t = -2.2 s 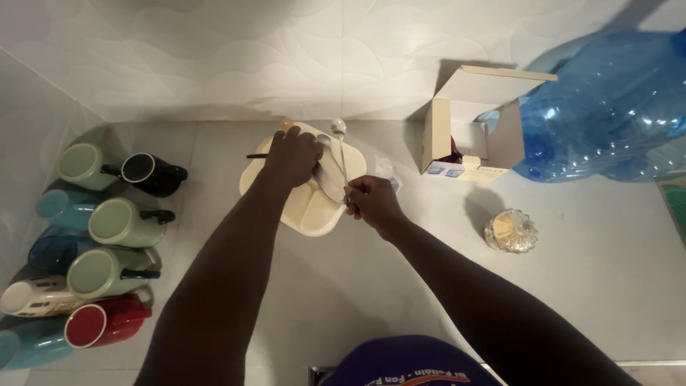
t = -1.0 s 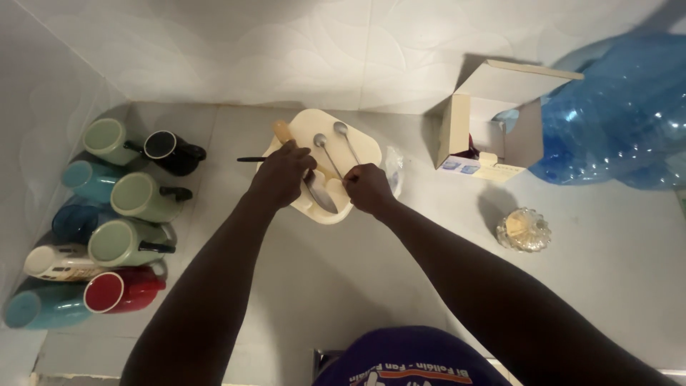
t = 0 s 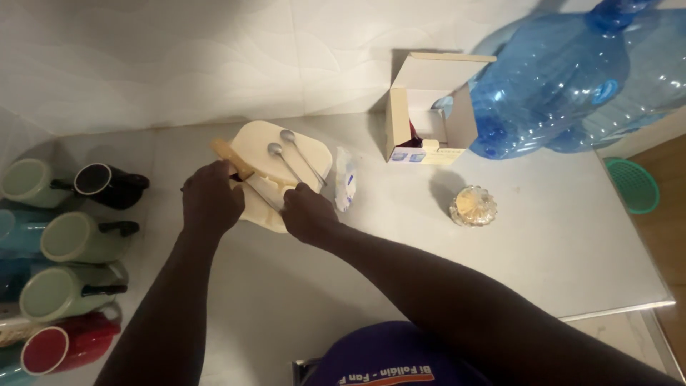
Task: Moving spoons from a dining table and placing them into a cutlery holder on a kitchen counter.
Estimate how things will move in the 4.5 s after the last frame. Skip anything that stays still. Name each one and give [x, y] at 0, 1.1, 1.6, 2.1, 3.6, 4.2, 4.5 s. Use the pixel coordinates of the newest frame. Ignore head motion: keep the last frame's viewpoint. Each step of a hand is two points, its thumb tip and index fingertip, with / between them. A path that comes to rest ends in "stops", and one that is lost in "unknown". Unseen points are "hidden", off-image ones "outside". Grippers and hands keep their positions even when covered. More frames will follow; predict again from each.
wooden-handled knife: [253, 180] [247, 183] [258, 176] [268, 176] [272, 177] stops
black plastic fork: [235, 178] [235, 193] [238, 191] [230, 191] [253, 190] [258, 193] [258, 193]
left hand: [237, 190]/[230, 175] [227, 204]/[228, 206] [236, 209]/[235, 210] [235, 211]/[238, 213] [251, 194]/[247, 194] [248, 190]/[246, 194] [239, 189]/[246, 195]
right hand: [292, 218]/[294, 213] [283, 215]/[292, 207] [300, 217]/[303, 217] [297, 199]/[303, 215] [295, 198]/[309, 212] [298, 192]/[312, 208] [300, 189]/[311, 205]

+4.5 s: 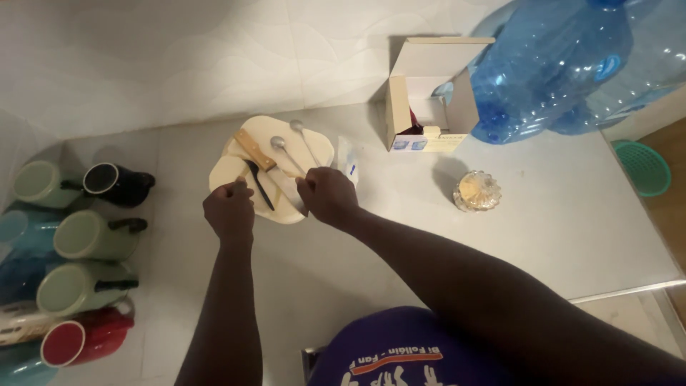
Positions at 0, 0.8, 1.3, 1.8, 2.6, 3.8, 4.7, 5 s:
cream divided plate: [272, 168] [272, 168] [272, 168] [271, 173] [271, 172] [273, 176] [260, 166] [255, 166]
long metal spoon: [309, 148] [309, 148] [309, 148] [309, 148] [309, 148] [281, 140] [291, 144] [291, 145]
left hand: [241, 182]/[248, 188] [230, 187]/[234, 189] [219, 177]/[217, 178] [219, 179]/[214, 179] [217, 178]/[210, 179] [216, 188]/[208, 194] [190, 165]/[211, 171] [183, 159]/[193, 174]
right hand: [300, 180]/[312, 195] [289, 180]/[293, 178] [294, 152]/[297, 150] [306, 147]/[309, 141] [300, 139]/[305, 136] [289, 140]/[294, 127] [285, 143]/[292, 126] [283, 143]/[289, 126]

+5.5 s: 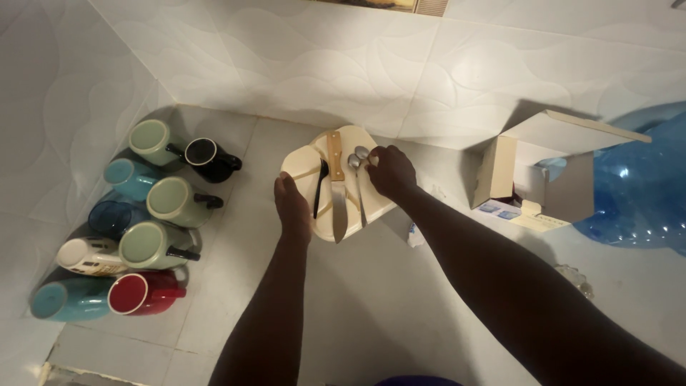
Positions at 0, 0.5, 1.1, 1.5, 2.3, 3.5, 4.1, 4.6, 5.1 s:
long metal spoon: [368, 159] [368, 158] [366, 156] [377, 172] [377, 172] hidden hidden hidden hidden
left hand: [282, 168]/[290, 174] [278, 170]/[289, 174] [261, 181]/[277, 186] [247, 199]/[266, 200] [294, 221]/[301, 206] outside unknown
right hand: [370, 167]/[371, 160] [354, 185]/[358, 181] [355, 179]/[359, 172] [380, 200]/[381, 198] [503, 273]/[500, 260] outside unknown

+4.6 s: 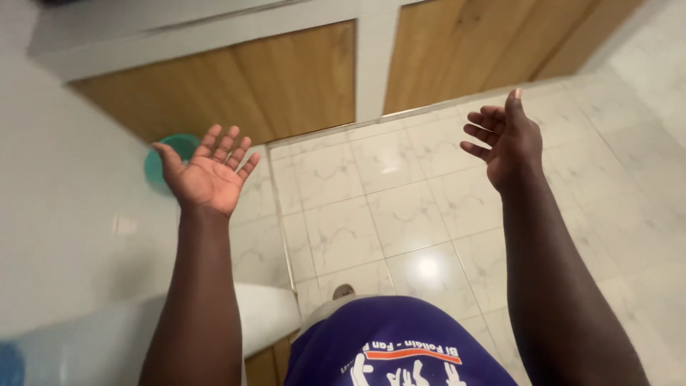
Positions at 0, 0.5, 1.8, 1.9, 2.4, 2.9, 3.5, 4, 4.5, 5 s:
left hand: [155, 141]/[214, 125] [216, 30]/[271, 33] [586, 176]/[593, 189] [591, 182]/[597, 194] [622, 207]/[625, 219] outside outside outside outside outside
right hand: [522, 90]/[487, 111] [623, 29]/[570, 55] [681, 296]/[664, 274] [676, 299]/[661, 277] [683, 321]/[672, 301] outside outside outside outside outside

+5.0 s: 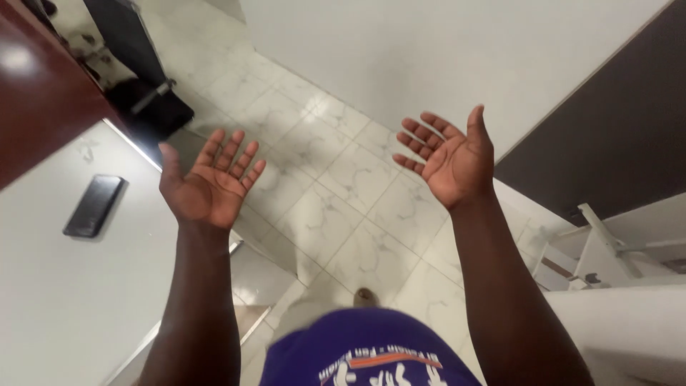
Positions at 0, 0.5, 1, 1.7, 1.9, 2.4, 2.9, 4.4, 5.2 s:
left hand: [160, 145]/[218, 133] [198, 84]/[241, 73] outside outside outside outside outside outside outside
right hand: [489, 104]/[428, 114] [467, 21]/[422, 43] outside outside outside outside outside outside outside

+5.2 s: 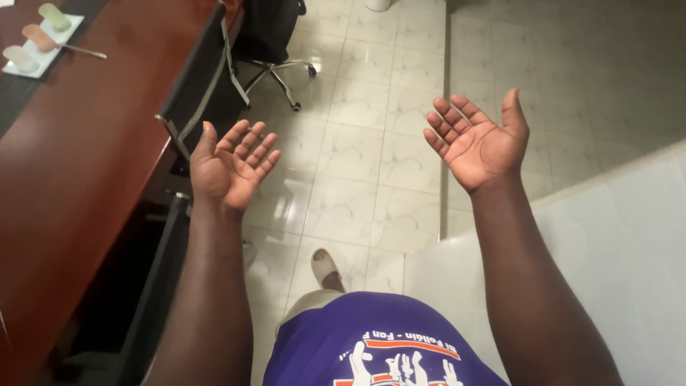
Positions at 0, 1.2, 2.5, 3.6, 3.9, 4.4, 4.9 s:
left hand: [204, 120]/[241, 123] outside outside outside outside/[43, 1] [47, 29]/[55, 40] [70, 40]/[73, 45]
right hand: [520, 89]/[460, 98] outside outside outside outside outside outside

